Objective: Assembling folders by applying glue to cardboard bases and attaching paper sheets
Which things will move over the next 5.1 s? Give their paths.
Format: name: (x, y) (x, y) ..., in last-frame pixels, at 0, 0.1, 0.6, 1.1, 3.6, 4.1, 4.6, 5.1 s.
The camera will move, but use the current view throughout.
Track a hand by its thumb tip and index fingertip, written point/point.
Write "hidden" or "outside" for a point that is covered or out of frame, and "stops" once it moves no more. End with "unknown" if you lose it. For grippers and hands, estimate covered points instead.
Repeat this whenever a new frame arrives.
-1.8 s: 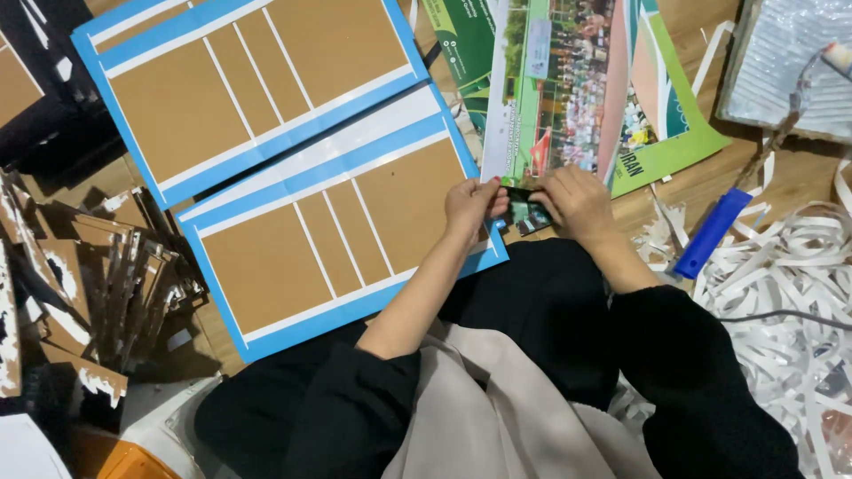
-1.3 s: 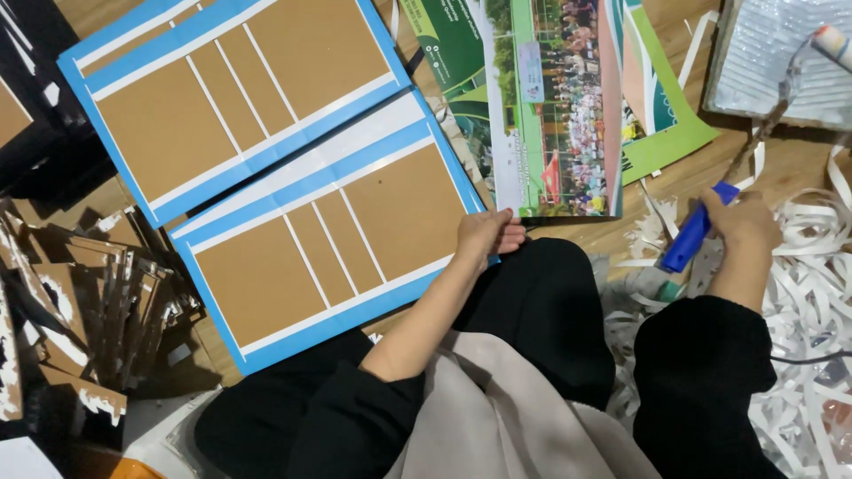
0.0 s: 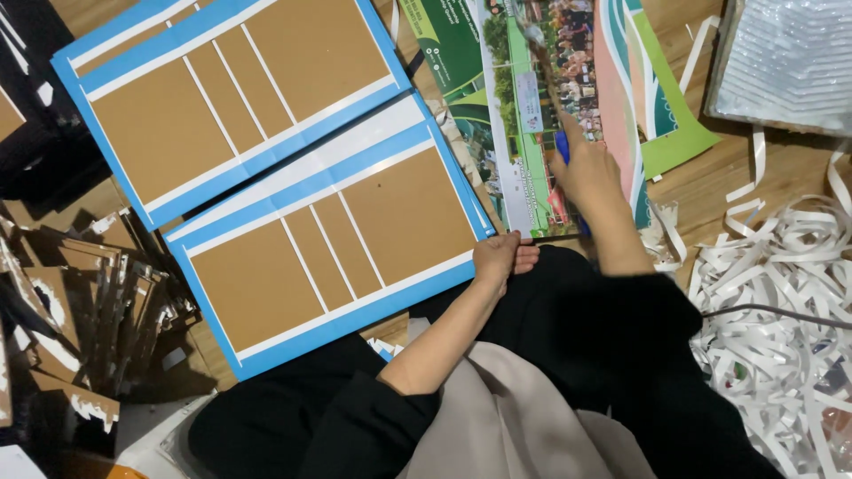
photo-printed paper sheet with white back: (559, 106) (561, 106) (563, 103) (557, 105) (392, 132) (334, 250) (337, 243) (347, 242)
glue roller with blue handle: (550, 96) (544, 69) (508, 76) (617, 130) hidden (687, 235) stops
left hand: (516, 232)/(531, 240) (514, 231)/(530, 239) (516, 232)/(530, 240) (516, 233)/(531, 238) (93, 218)/(104, 228) (190, 313)/(192, 320) (209, 302)/(207, 312) (215, 302)/(212, 310)
right hand: (558, 154)/(564, 118) (549, 128)/(555, 91) (524, 136)/(524, 99) (614, 184)/(620, 142) unknown

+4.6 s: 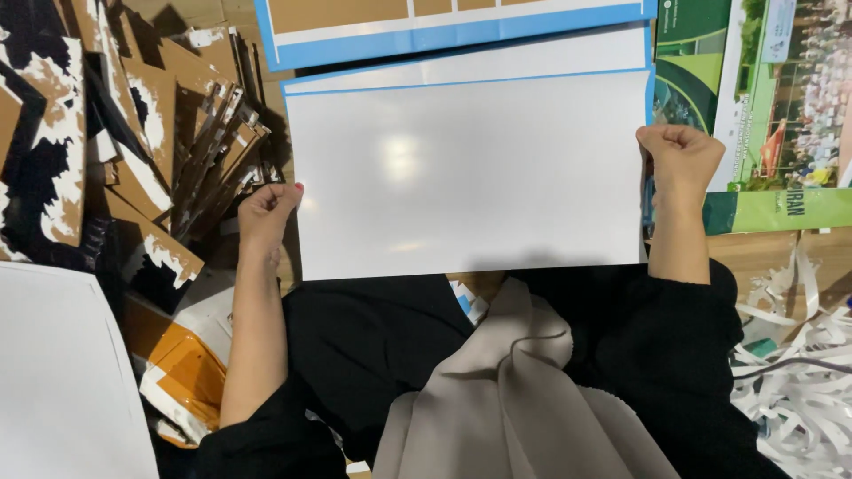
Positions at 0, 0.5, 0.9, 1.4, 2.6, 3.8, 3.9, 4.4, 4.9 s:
photo-printed paper sheet with white back: (469, 176) (475, 178) (486, 177) (486, 178) (478, 178) (475, 173) (475, 177) (475, 167) (479, 165)
left hand: (299, 187)/(295, 197) (304, 189)/(300, 197) (310, 190)/(306, 194) (310, 200)/(308, 199) (313, 188)/(307, 199) (322, 195)/(307, 200) (321, 194)/(307, 199) (516, 291)/(492, 213) (559, 275)/(568, 220)
right hand: (641, 132)/(646, 133) (645, 134)/(650, 143) (653, 134)/(660, 147) (652, 134)/(659, 143) (646, 134)/(656, 138) (631, 160)/(663, 135) (633, 168)/(663, 136) (653, 154)/(663, 133) (647, 122)/(656, 118)

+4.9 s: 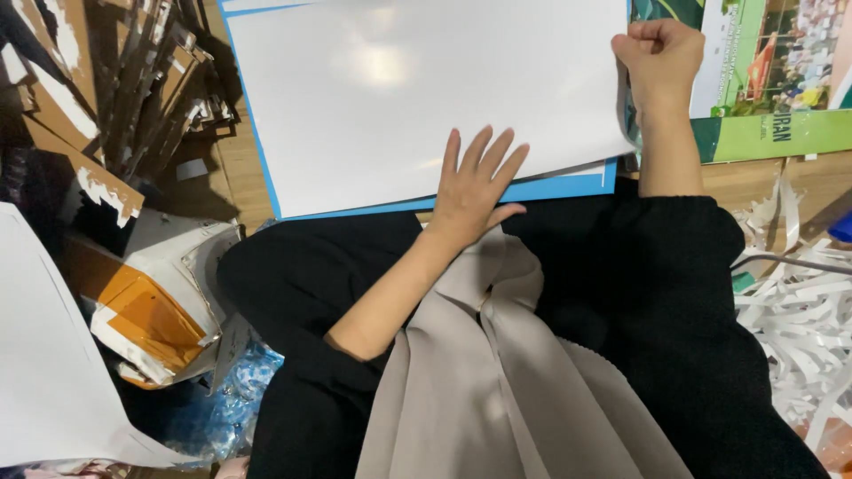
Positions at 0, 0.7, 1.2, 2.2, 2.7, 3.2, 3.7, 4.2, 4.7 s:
left hand: (523, 210)/(526, 145) (513, 197)/(503, 186) (500, 195)/(504, 185) (408, 185)/(362, 149) (287, 205)/(269, 189) (348, 205)/(277, 124) (478, 210)/(491, 163) (478, 214)/(489, 156) (404, 214)/(397, 195)
right hand: (617, 39)/(627, 34) (606, 82)/(624, 92) (604, 79)/(623, 88) (609, 71)/(627, 80) (607, 75)/(631, 78) (605, 78)/(624, 86) (613, 78)/(625, 86) (608, 80)/(632, 91) (614, 81)/(632, 91)

